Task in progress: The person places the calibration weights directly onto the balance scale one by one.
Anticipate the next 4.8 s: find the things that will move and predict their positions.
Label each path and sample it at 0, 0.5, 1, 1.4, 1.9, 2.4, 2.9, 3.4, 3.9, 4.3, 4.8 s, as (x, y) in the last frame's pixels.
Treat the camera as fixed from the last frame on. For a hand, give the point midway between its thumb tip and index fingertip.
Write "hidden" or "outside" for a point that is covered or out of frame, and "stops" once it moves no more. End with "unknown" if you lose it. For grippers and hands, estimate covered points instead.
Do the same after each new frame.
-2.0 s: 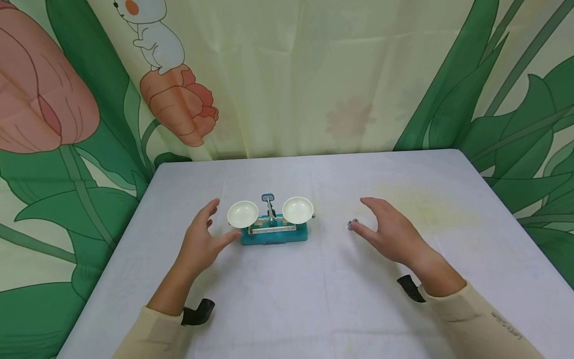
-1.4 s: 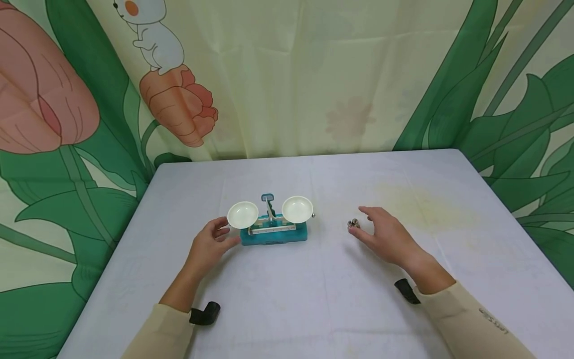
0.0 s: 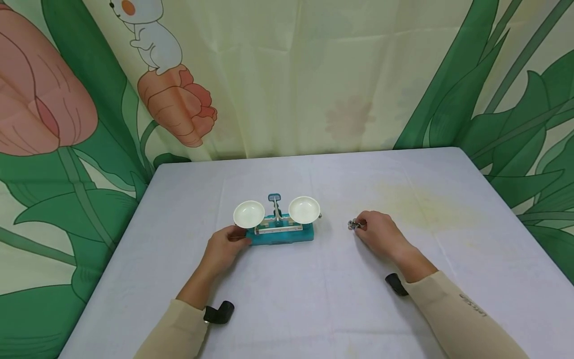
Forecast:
medium silver calibration weight: (358, 225) (357, 224) (357, 219) (336, 211) (311, 203) (302, 202) (299, 204) stops
right hand: (360, 227) (360, 227) (361, 223) (340, 213) (313, 204) (304, 204) (301, 206) (303, 206) (332, 199) (355, 208) (361, 219)

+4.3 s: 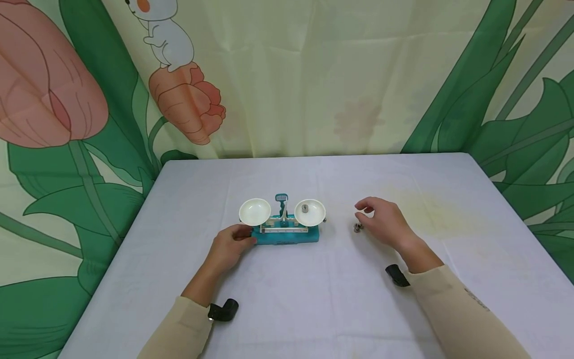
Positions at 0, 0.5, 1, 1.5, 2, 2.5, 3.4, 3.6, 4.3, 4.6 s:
medium silver calibration weight: (361, 225) (361, 225) (360, 224) (361, 216) (344, 208) (326, 204) (314, 207) stops
right hand: (361, 211) (367, 222) (366, 224) (365, 217) (348, 208) (328, 205) (315, 208) (315, 208) (318, 205) (330, 203)

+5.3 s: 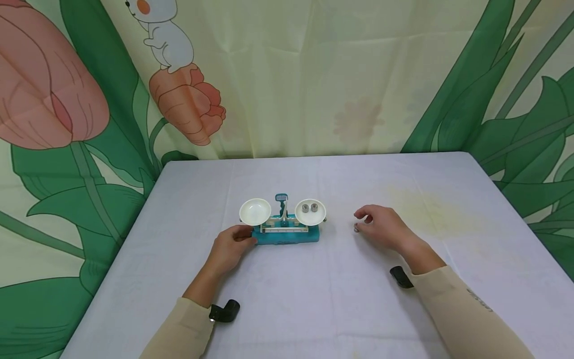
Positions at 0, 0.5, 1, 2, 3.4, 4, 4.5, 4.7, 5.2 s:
small silver calibration weight: (356, 229) (356, 229) (357, 229) (354, 232) (336, 218) (315, 213) (308, 213) stops
right hand: (361, 222) (363, 229) (362, 230) (360, 232) (337, 219) (315, 215) (309, 217) stops

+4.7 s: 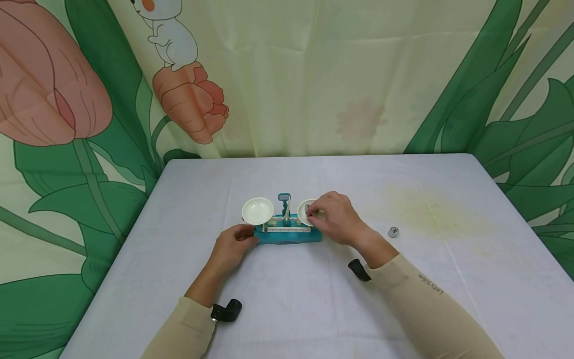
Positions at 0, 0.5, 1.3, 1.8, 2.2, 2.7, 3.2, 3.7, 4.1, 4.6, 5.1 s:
tiny silver calibration weight: hidden hidden (358, 226) (358, 225) (358, 224) (357, 220) (347, 213) (330, 211) (322, 211) (318, 210) (316, 211)
right hand: (310, 218) (310, 216) (348, 204) (363, 222) (363, 225) (361, 221) (350, 214) (333, 213) (325, 213) (321, 211) (320, 211)

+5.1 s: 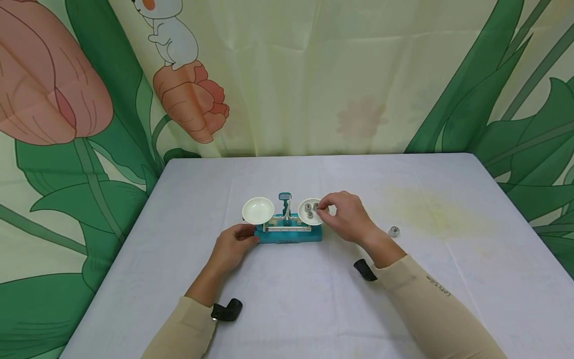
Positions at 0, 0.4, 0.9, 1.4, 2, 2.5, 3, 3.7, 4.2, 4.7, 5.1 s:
large silver calibration weight: (395, 231) (395, 231) (395, 231) (395, 231) (395, 231) (395, 231) (395, 231) (391, 226) (354, 217) (322, 205) (284, 197)
right hand: (320, 211) (322, 211) (324, 211) (329, 209) (368, 214) (393, 221) (396, 228) (394, 225) (360, 217) (326, 205) (288, 197)

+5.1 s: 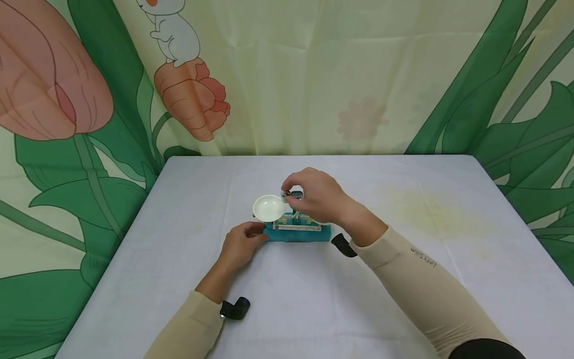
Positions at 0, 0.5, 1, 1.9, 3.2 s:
large silver calibration weight: (285, 196) (267, 200) (266, 203) stops
right hand: (288, 196) (269, 199) stops

